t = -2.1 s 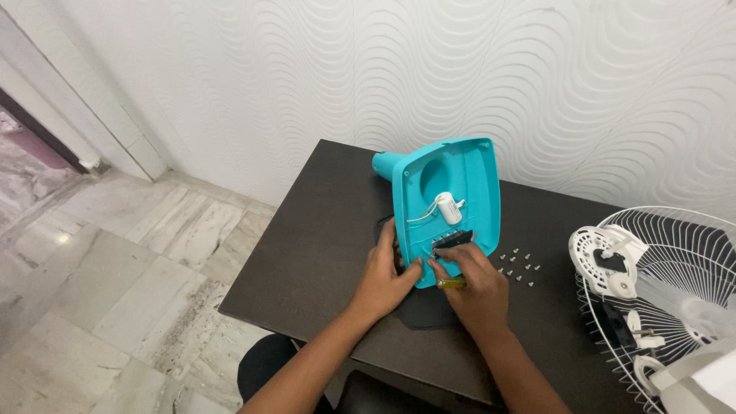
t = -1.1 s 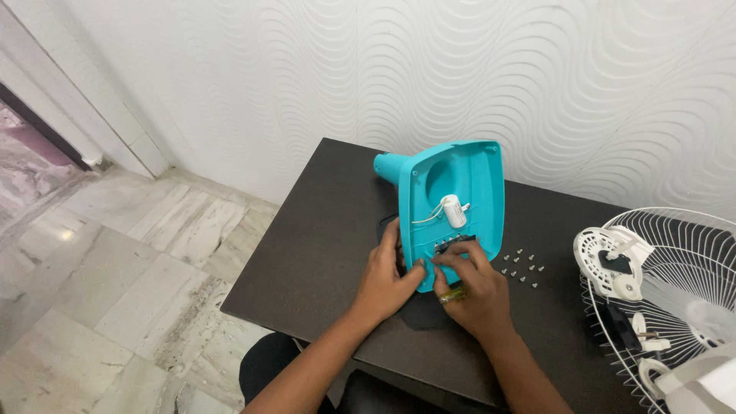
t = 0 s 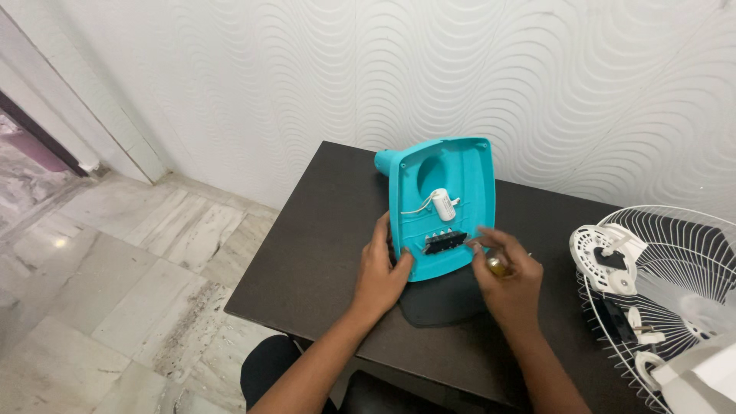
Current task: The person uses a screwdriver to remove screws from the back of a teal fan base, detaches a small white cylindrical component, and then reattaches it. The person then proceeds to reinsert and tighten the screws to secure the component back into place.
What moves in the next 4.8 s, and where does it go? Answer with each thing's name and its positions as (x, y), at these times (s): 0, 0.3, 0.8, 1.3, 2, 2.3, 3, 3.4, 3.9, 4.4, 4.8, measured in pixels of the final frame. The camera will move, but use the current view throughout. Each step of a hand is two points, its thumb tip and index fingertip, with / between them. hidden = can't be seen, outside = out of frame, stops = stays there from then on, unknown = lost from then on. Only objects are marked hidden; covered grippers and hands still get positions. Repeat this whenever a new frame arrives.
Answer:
yellow screwdriver: (498, 266) (568, 261) (547, 279) (555, 274) (450, 272) (452, 276) (457, 281) (500, 294) (504, 249) (499, 237) (494, 233)
black push-button switch block: (445, 241) (445, 241) (445, 241) (445, 241) (435, 245) (436, 251) (431, 263) (445, 252) stops
small silver screw: (470, 241) (487, 251) (513, 268) (540, 284) (540, 284) (540, 284) (540, 284) (540, 284) hidden hidden hidden
left hand: (408, 250)/(395, 210) (403, 248)/(390, 211) (405, 247)/(391, 209) (404, 249)/(389, 210) (402, 245)/(398, 220) (401, 241)/(397, 220) (402, 238)/(369, 200) (434, 247)/(437, 215) (443, 206)/(452, 169) (455, 211)/(450, 198) (455, 212)/(449, 201)
right hand: (477, 250)/(480, 230) (545, 259)/(543, 245) (561, 284)/(555, 276) (565, 281)/(555, 267) (439, 265)/(445, 237) (443, 264)/(448, 242) (440, 274)/(443, 251) (484, 271)/(473, 254) (492, 247)/(494, 239) (487, 233)/(488, 219) (482, 226)/(483, 215)

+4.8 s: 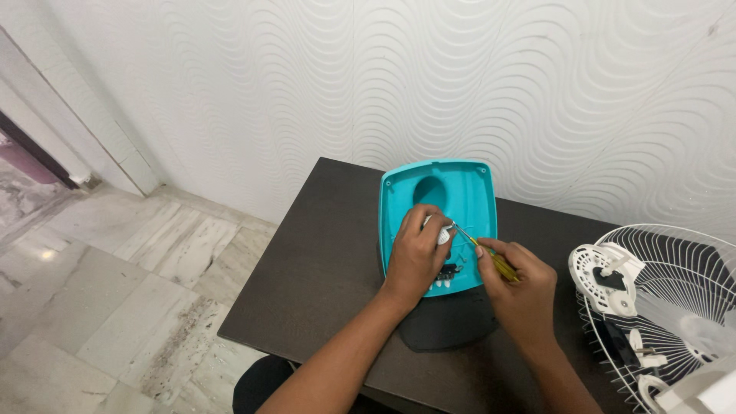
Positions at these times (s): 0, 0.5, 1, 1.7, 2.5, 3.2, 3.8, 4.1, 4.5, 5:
yellow screwdriver: (492, 258) (487, 262) (472, 245) (480, 250) (469, 244) (470, 253) (471, 255) (483, 258) (474, 255) (472, 256)
right hand: (480, 251)/(481, 238) (472, 252)/(477, 251) (470, 255)/(477, 241) (471, 251)/(484, 253) (465, 252)/(473, 242) (466, 258)/(469, 244) (467, 260)/(470, 245) (470, 251)/(481, 254) (463, 258)/(477, 245) (458, 261)/(473, 243)

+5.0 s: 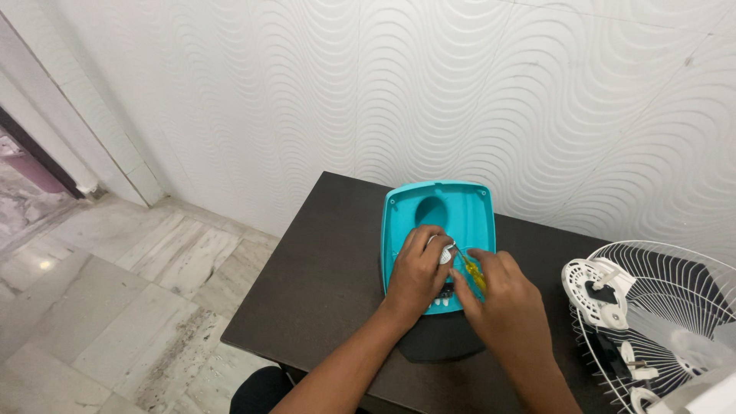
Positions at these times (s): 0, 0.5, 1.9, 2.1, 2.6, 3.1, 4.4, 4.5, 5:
yellow screwdriver: (473, 270) (477, 273) (497, 288) (521, 284) (502, 281) stops
white cylindrical capacitor: (444, 254) (444, 254) (445, 252) (446, 253) (468, 272) stops
left hand: (453, 255)/(449, 241) (453, 254)/(449, 241) (462, 263)/(459, 253) (465, 263)/(461, 255) (483, 284)/(480, 276) (482, 287)/(488, 277) (484, 292)/(480, 283) stops
right hand: (459, 275)/(474, 258) (462, 271)/(482, 256) (485, 287)/(486, 275) (513, 280)/(514, 266) (485, 294)/(484, 276) (480, 294)/(483, 277) (483, 295)/(484, 287) stops

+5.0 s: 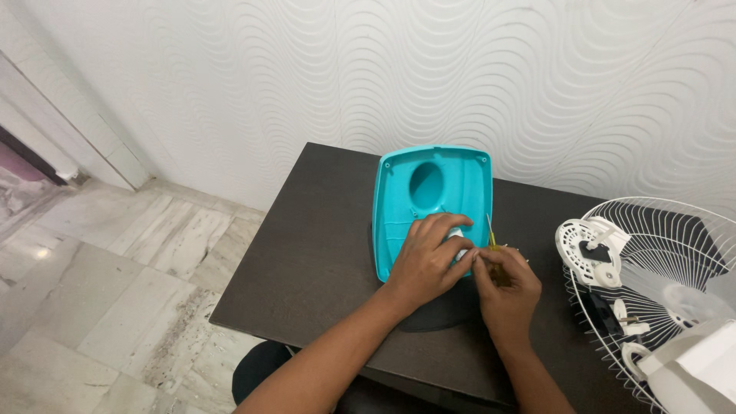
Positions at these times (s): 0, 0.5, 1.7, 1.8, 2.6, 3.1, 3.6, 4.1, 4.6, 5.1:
yellow screwdriver: (495, 250) (494, 251) (491, 255) (492, 255) (488, 251) (490, 251) (492, 255) (481, 264) (519, 251) (580, 265)
white cylindrical capacitor: (459, 244) (463, 250) (466, 254) (466, 254) (458, 254) (461, 254) (465, 264) (459, 285) (446, 297) (446, 297)
left hand: (475, 254)/(468, 249) (476, 253)/(467, 248) (471, 256)/(464, 246) (472, 256)/(464, 245) (475, 261)/(470, 248) (476, 257)/(467, 244) (463, 249)/(461, 240) (458, 236)/(456, 226) (462, 249)/(465, 238) (498, 288)/(510, 275)
right hand: (476, 258)/(478, 249) (474, 259)/(477, 248) (472, 259)/(472, 253) (472, 258)/(472, 251) (468, 262)/(465, 250) (473, 257)/(470, 248) (471, 260)/(473, 249) (476, 280)/(467, 277) (502, 266)/(497, 249) (556, 286)/(549, 268)

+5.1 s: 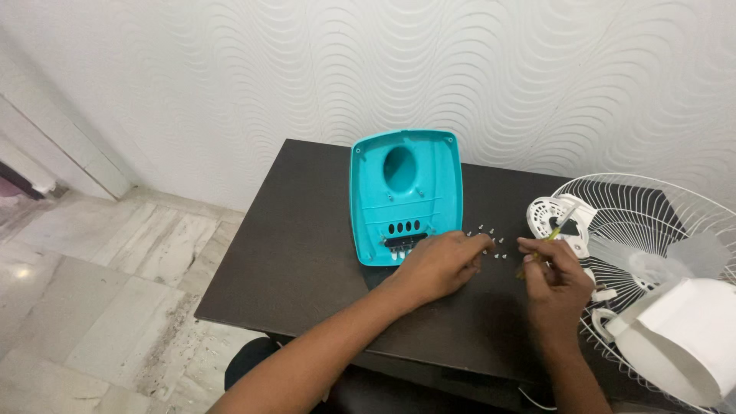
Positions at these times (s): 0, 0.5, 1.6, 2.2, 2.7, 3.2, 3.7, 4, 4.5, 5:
yellow screwdriver: (551, 237) (545, 249) (506, 240) (448, 235) (422, 225) (436, 217) (436, 216) (435, 216) (435, 218) (450, 215)
left hand: (477, 264)/(487, 250) (487, 251)/(495, 244) (315, 168)/(326, 156) (345, 194)/(351, 182) (377, 219)/(374, 197) (373, 216)/(372, 195) (385, 223)/(378, 199) (396, 238)/(378, 200) (399, 250)/(382, 201) (395, 243)/(372, 200)
right hand: (531, 259)/(523, 241) (521, 268)/(517, 254) (518, 253)/(498, 229) (433, 254)/(427, 239) (415, 256)/(414, 235) (424, 245)/(424, 225) (421, 244)/(425, 225) (417, 245)/(425, 226) (416, 247)/(425, 228) (425, 252)/(435, 224)

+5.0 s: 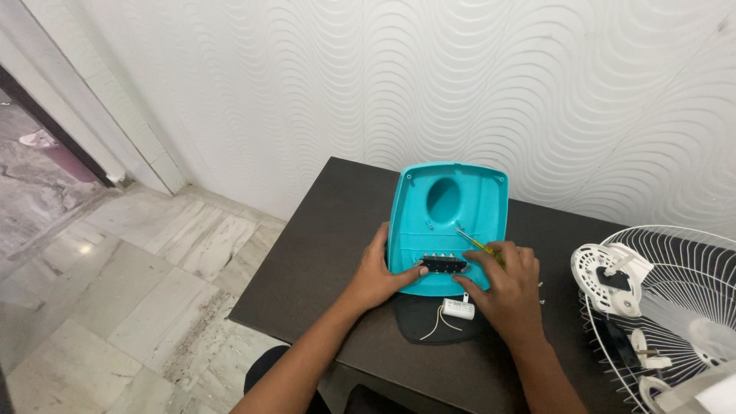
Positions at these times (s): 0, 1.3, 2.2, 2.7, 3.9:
yellow screwdriver: (485, 248) (488, 251) (485, 250) (485, 252) (547, 306)
left hand: (426, 271)/(407, 224) (431, 275)/(381, 200) (430, 276)/(426, 254) stops
right hand: (455, 283)/(469, 255) (462, 272)/(473, 260) (461, 270)/(472, 258) (461, 270)/(471, 257) (529, 305)/(533, 295)

